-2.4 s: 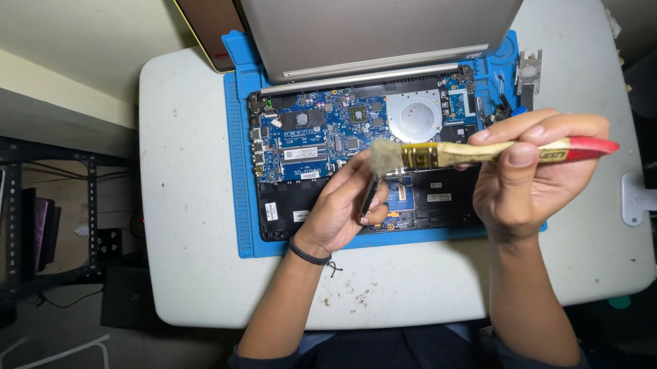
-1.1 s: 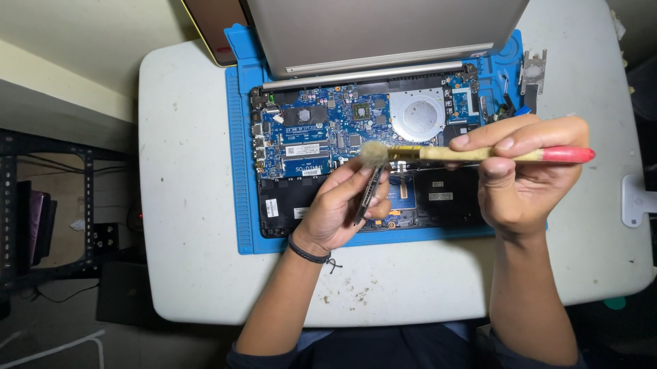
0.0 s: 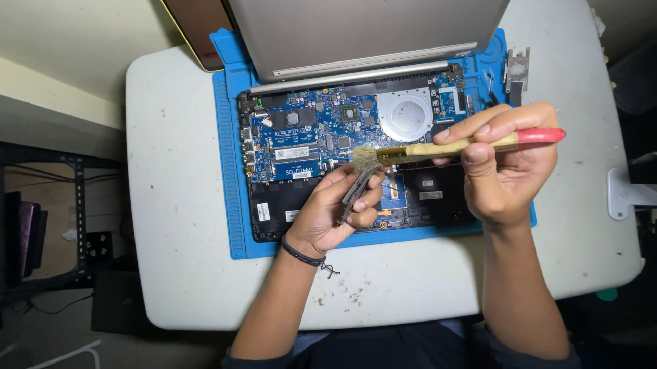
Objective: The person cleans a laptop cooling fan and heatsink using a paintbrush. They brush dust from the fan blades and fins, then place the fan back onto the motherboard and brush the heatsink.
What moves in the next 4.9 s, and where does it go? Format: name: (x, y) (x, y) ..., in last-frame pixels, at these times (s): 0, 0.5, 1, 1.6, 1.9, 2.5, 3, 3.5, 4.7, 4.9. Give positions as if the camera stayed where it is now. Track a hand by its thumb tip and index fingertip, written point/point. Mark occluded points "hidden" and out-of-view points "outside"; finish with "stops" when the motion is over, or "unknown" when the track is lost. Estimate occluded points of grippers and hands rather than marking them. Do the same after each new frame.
paintbrush with red-tipped handle: (454, 148) (456, 144) (473, 136) (416, 172) (428, 159) (472, 150) (486, 160) (470, 143) (464, 151) (426, 175)
laptop cooling fan: (354, 193) (352, 195) (361, 185) (371, 162) (370, 159) (372, 161) (362, 161) (357, 147) (354, 137) (354, 134)
left hand: (360, 173)/(375, 167) (359, 173)/(385, 168) (351, 162)/(367, 150) (335, 155)/(353, 131) (342, 158)/(347, 126) (350, 160)/(347, 122) (340, 157)/(335, 123) (342, 158)/(341, 124) (345, 158)/(329, 114) (344, 159)/(327, 116)
right hand: (474, 142)/(486, 132) (474, 132)/(489, 123) (494, 121)/(511, 115) (418, 169)/(429, 165) (429, 159)/(442, 157) (488, 131)/(511, 133) (518, 138)/(539, 138) (487, 137)/(512, 140) (480, 142)/(504, 139) (436, 170)/(449, 171)

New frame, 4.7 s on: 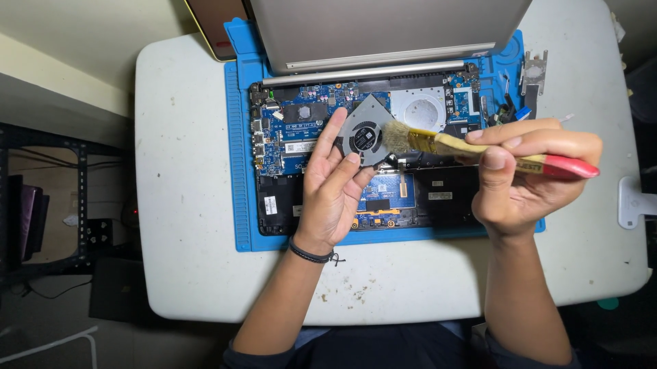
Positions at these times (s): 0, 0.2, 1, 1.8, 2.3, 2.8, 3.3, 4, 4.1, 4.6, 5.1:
paintbrush with red-tipped handle: (480, 152) (440, 175) (446, 173) (489, 154) (465, 157) (448, 168) (510, 143) (427, 170) (430, 161) (431, 170) (462, 143)
laptop cooling fan: (365, 134) (365, 131) (358, 130) (367, 139) (374, 157) (371, 151) (355, 161) (349, 164) (352, 164) (370, 168) (348, 168)
left hand: (356, 155)/(341, 110) (355, 156)/(338, 112) (350, 153)/(330, 112) (360, 160)/(342, 110) (363, 161)/(345, 115) (349, 155)/(349, 117) (334, 153)/(330, 116) (319, 144)/(361, 110) (323, 143)/(364, 107) (337, 146)/(371, 112) (337, 148)/(356, 155)
right hand: (498, 144)/(522, 142) (450, 171)/(463, 172) (449, 183)/(460, 186) (506, 145)/(530, 143) (465, 159)/(475, 164) (447, 164)/(457, 169) (553, 127)/(570, 128) (441, 160)/(469, 159) (448, 155)/(478, 154) (449, 167)/(474, 161) (491, 123)/(511, 119)

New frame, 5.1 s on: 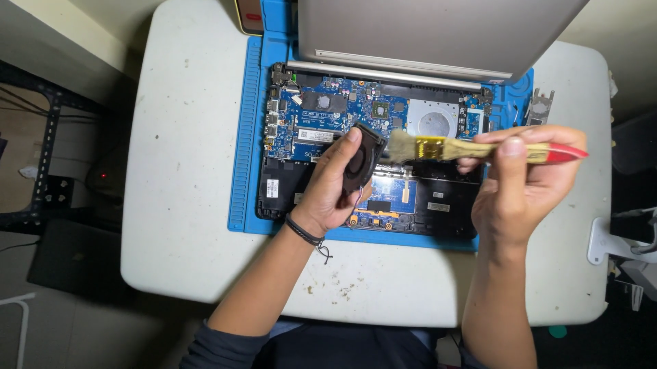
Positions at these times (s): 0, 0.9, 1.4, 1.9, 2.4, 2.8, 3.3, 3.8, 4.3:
paintbrush with red-tipped handle: (483, 152) (460, 169) (414, 176) (407, 191) stops
laptop cooling fan: (360, 160) (369, 158) (311, 123) (348, 141) (400, 141) (426, 139) (432, 136) (439, 128) (438, 125)
left hand: (355, 137)/(370, 149) (342, 124)/(398, 113) (267, 106)/(317, 70) (310, 114)/(365, 93) (370, 105)/(412, 101) (407, 101)/(437, 94) (415, 105)/(440, 95) (401, 143)/(423, 112) (400, 147)/(419, 119)
right hand: (511, 139)/(529, 138) (470, 162)/(496, 166) (428, 169)/(439, 167) (406, 197)/(415, 193) (416, 181)/(451, 126) (421, 181)/(458, 100) (423, 170)/(460, 107) (434, 160)/(461, 104) (433, 154)/(459, 100)

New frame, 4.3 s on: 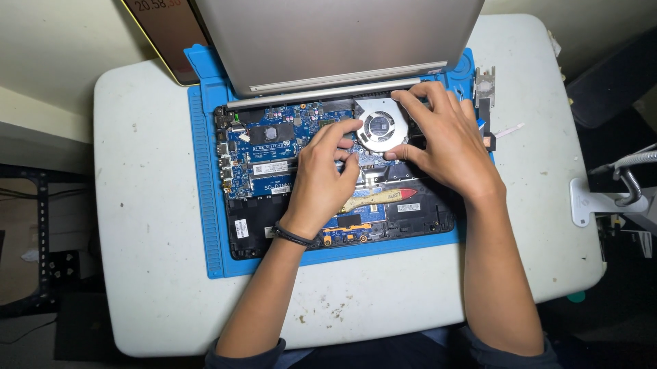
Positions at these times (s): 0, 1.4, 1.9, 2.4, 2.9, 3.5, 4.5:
left hand: (350, 155)/(361, 124) (349, 157)/(362, 130) (349, 156)/(362, 128) (351, 159)/(364, 136) (354, 159)/(370, 135) (348, 157)/(363, 135) (380, 149)/(377, 128)
right hand: (385, 153)/(395, 97) (415, 140)/(405, 106) (410, 143)/(402, 111) (422, 140)/(415, 108) (425, 137)/(420, 109) (417, 142)/(414, 115) (400, 134)/(436, 104)

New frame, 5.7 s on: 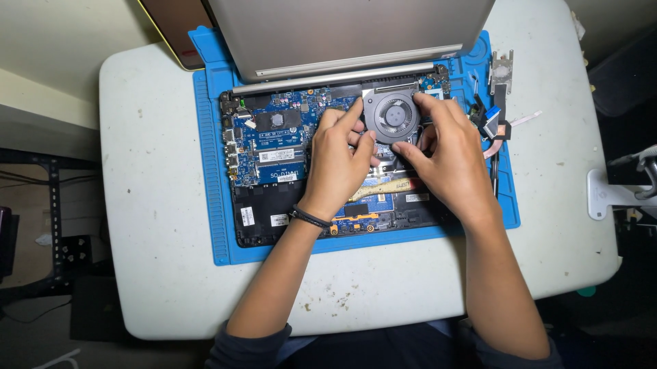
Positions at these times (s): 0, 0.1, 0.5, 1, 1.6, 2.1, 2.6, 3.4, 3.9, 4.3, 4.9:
left hand: (369, 131)/(363, 99) (366, 131)/(363, 102) (369, 130)/(368, 110) (364, 129)/(362, 107) (366, 129)/(362, 105) (369, 134)/(369, 115) (370, 136)/(371, 118) (369, 131)/(370, 113) (364, 142)/(373, 132) (355, 149)/(368, 141) (349, 159)/(363, 153)
right hand: (401, 146)/(413, 100) (400, 146)/(412, 101) (407, 144)/(415, 97) (409, 142)/(415, 99) (418, 137)/(413, 107) (422, 133)/(414, 110) (434, 127)/(422, 111) (442, 125)/(430, 110) (451, 117)/(433, 111) (366, 172)/(367, 177) (471, 119)/(480, 118)

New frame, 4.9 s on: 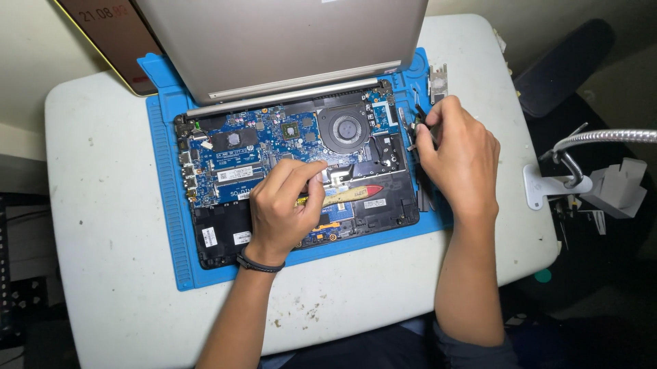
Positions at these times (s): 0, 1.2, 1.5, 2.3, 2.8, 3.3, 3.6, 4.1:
small wireless card with antenna wires: (422, 125) (403, 126) (383, 128) (342, 168) (329, 163) (323, 164) (318, 167) (319, 168)
left hand: (314, 172)/(327, 165) (316, 173)/(330, 166) (315, 172)/(327, 163) (323, 170)/(314, 132) (336, 182)/(319, 138) (329, 178)/(311, 138) (324, 176)/(307, 139) (327, 178)/(312, 143)
right hand: (424, 127)/(431, 126) (398, 134)/(404, 111) (386, 137)/(385, 115) (364, 172)/(349, 149) (346, 161)/(333, 145) (342, 160)/(344, 140) (335, 165)/(320, 150) (337, 169)/(316, 156)

